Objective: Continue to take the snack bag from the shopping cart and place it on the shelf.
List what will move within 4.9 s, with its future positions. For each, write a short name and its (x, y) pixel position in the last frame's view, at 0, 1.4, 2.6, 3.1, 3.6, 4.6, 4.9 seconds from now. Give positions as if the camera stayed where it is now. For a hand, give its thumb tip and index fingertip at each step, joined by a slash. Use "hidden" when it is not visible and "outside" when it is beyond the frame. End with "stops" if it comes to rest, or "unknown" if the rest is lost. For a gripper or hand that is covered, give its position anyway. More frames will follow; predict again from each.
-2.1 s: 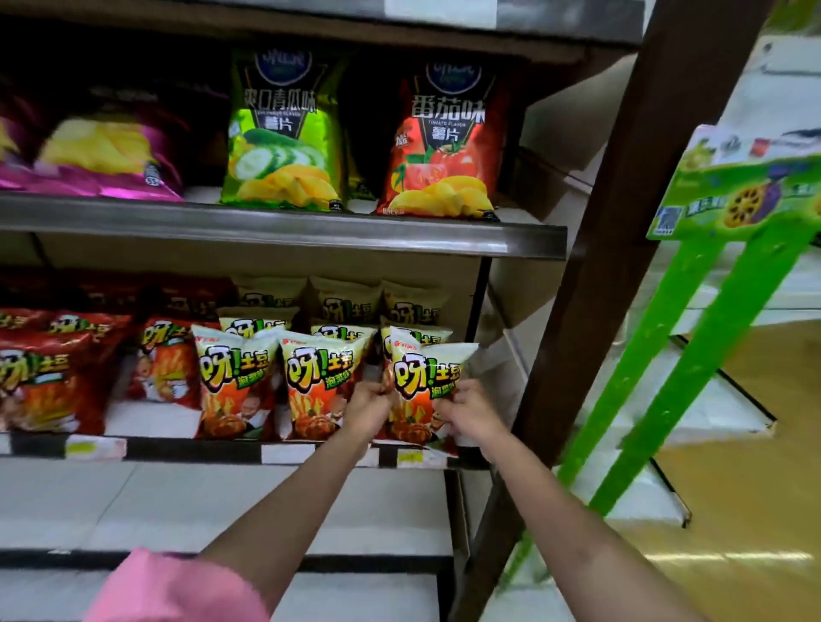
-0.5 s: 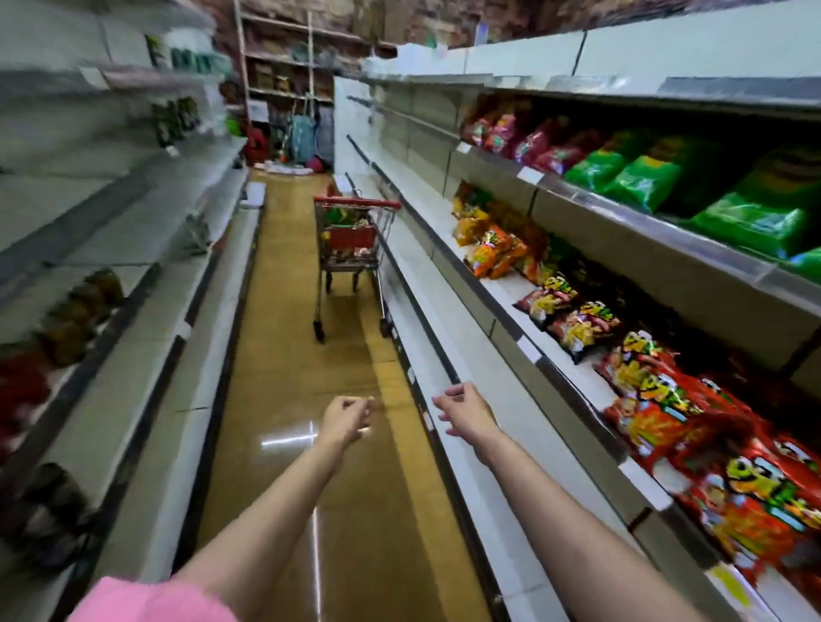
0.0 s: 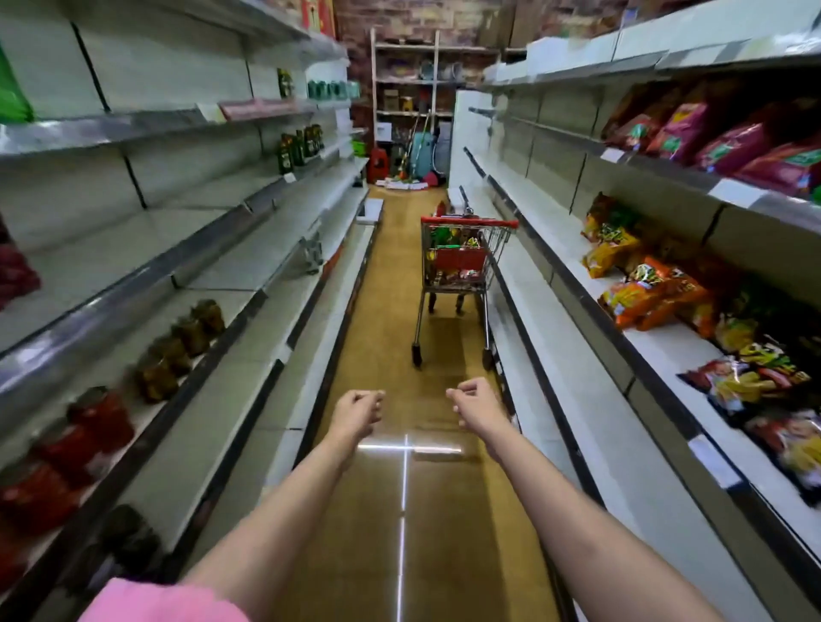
left hand: (381, 394)/(380, 400) (411, 221)/(411, 223) (451, 198)/(450, 197) (461, 193)/(460, 195) (445, 187)/(445, 188) (454, 210)/(454, 212) (455, 221)/(456, 220)
right hand: (445, 389)/(454, 390) (440, 223)/(444, 225) (468, 202)/(471, 200) (478, 197)/(480, 198) (460, 191)/(462, 192) (468, 214)/(471, 215) (467, 223)/(475, 220)

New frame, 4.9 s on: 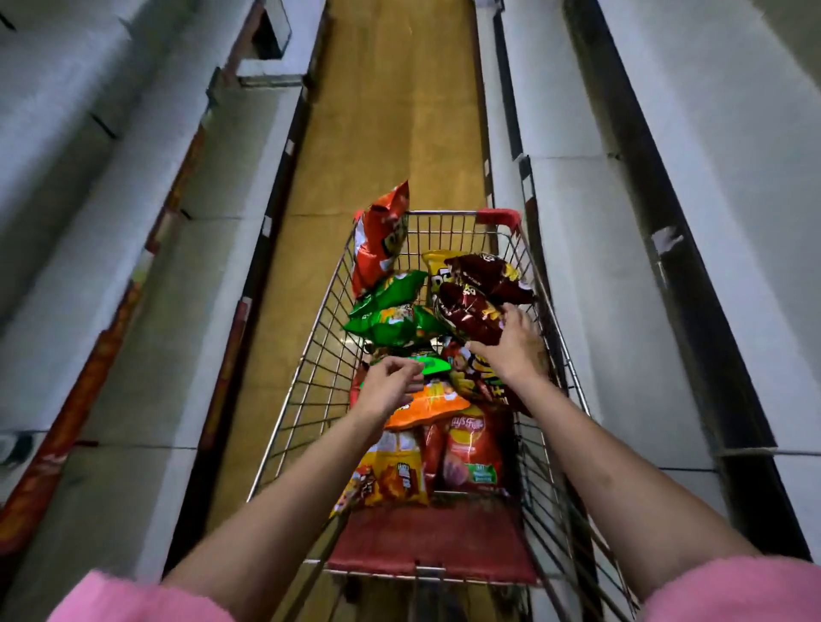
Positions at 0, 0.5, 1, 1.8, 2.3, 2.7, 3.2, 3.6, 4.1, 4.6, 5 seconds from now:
dark maroon potato-stick bag: (468, 313) (457, 303) (400, 360) (413, 361) (418, 488) outside hidden hidden hidden hidden hidden
dark maroon potato-stick bag: (491, 277) (491, 277) (478, 272) (452, 276) (432, 351) hidden hidden hidden hidden hidden hidden
left hand: (417, 363)/(420, 368) (447, 341)/(400, 303) (409, 364)/(387, 337) (403, 384)/(403, 331) (356, 503)/(399, 346) unknown
right hand: (469, 340)/(508, 305) (477, 302)/(478, 283) (474, 294)/(501, 257) (447, 276)/(482, 237) (399, 370)/(425, 316) unknown

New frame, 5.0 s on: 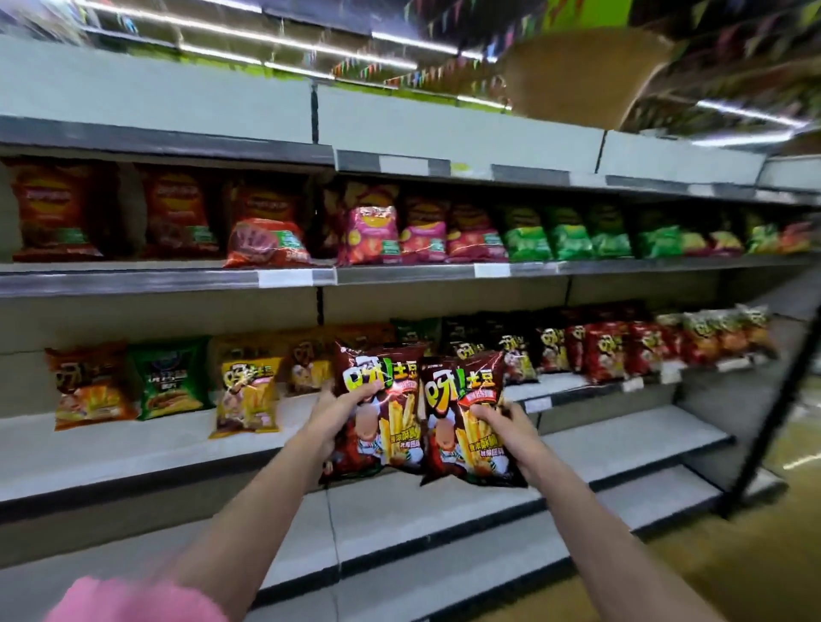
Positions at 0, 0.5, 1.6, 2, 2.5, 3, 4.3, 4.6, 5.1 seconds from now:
dark maroon potato-stick bag: (378, 413) (517, 426) (498, 361) (505, 340) (515, 339) (519, 349) (510, 361) hidden hidden
dark maroon potato-stick bag: (467, 419) (605, 464) (553, 381) (537, 359) (528, 362) (528, 371) hidden hidden hidden
left hand: (384, 381)/(355, 378) (524, 401)/(489, 401) (491, 361)/(468, 368) (487, 348)/(463, 348) (493, 359)/(475, 356) (496, 367)/(472, 367) (276, 490)/(289, 485) outside/(116, 617) outside
right hand: (468, 408)/(486, 406) (607, 450)/(627, 459) (552, 373)/(560, 376) (540, 350)/(541, 359) (535, 361)/(532, 358) (539, 369)/(546, 374) (334, 418)/(335, 417) (176, 506)/(185, 505) outside

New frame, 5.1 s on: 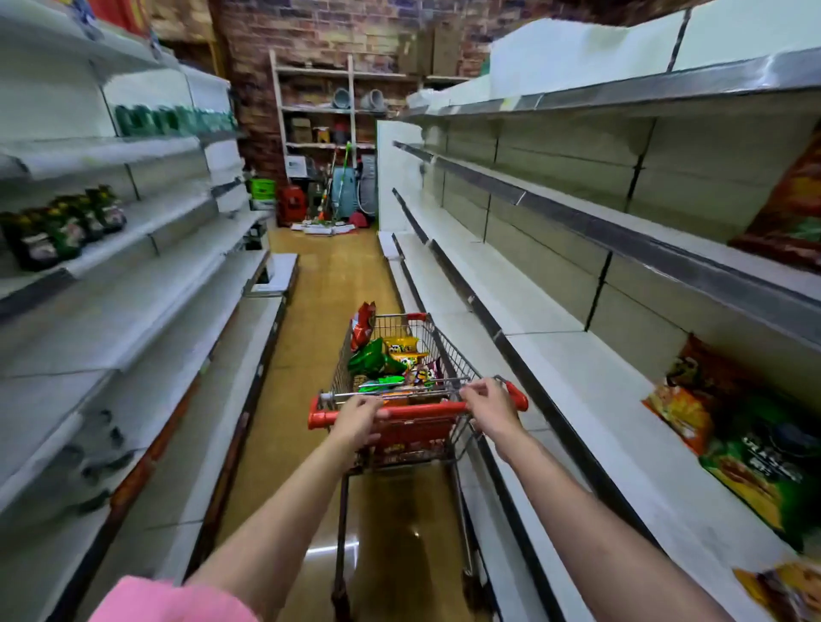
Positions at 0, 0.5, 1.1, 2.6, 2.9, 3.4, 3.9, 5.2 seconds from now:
green potato-stick bag: (377, 365) (377, 365) (377, 365) (377, 365) (378, 362) (384, 352) (368, 321) (375, 250)
green Copico chip bag with blue logo: (381, 383) (381, 383) (381, 383) (383, 381) (381, 390) (378, 385) (392, 356) (392, 299)
left hand: (378, 401)/(383, 403) (387, 356)/(391, 359) (363, 310)/(367, 311) (372, 365)/(361, 367) (376, 369)/(358, 357) (380, 354)/(370, 348) (355, 310)/(359, 324) (345, 222)/(363, 241)
right hand: (463, 388)/(462, 388) (449, 359)/(449, 359) (408, 312)/(407, 313) (396, 375)/(397, 377) (391, 383)/(395, 379) (395, 378)/(394, 378) (406, 342)/(406, 344) (402, 248)/(404, 267)

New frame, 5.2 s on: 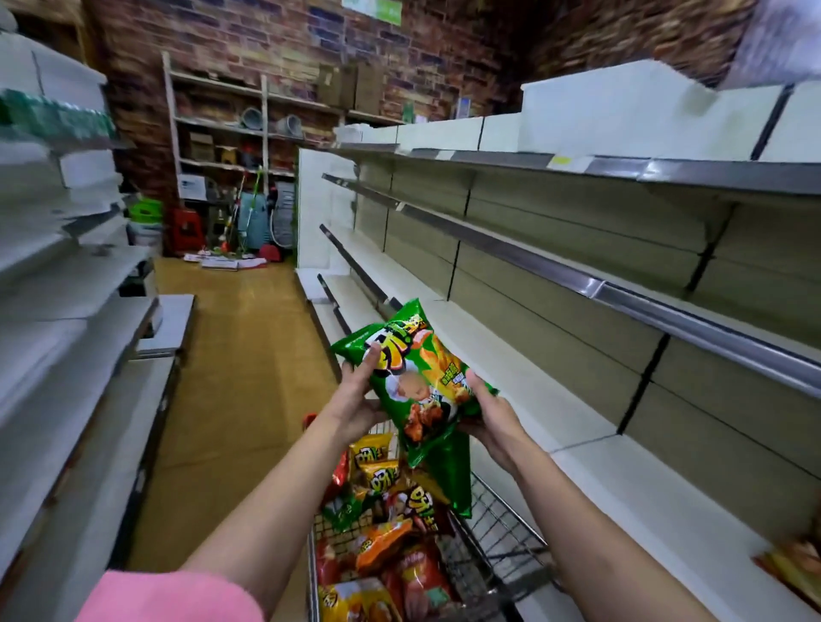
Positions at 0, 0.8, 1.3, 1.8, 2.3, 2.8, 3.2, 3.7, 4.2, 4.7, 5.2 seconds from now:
green potato-stick bag: (413, 376) (488, 439) outside outside outside (805, 598) outside outside outside hidden hidden
green Copico chip bag with blue logo: (445, 462) (614, 469) outside outside outside outside outside stops
left hand: (384, 344)/(381, 353) (492, 415)/(489, 432) outside outside outside outside outside outside outside unknown
right hand: (461, 373)/(451, 395) (680, 435)/(692, 425) outside outside outside outside outside outside outside unknown

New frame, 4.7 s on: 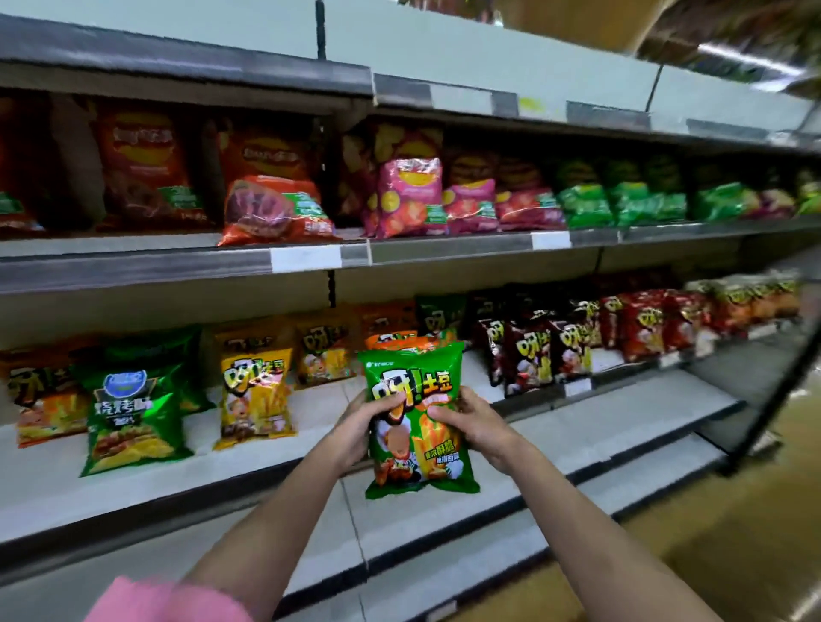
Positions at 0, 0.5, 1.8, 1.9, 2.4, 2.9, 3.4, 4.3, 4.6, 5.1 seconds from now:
green potato-stick bag: (418, 421) (503, 409) (448, 372) (447, 368) (442, 366) (442, 366) hidden hidden hidden hidden
left hand: (410, 400)/(407, 390) (478, 366)/(480, 368) (416, 309)/(421, 310) (414, 314)/(419, 313) (362, 390)/(362, 390) (61, 611)/(79, 598) unknown
right hand: (427, 412)/(431, 396) (515, 388)/(521, 380) (470, 348)/(470, 336) (474, 338)/(472, 330) (419, 356)/(421, 357) (189, 480)/(190, 470) outside outside outside outside

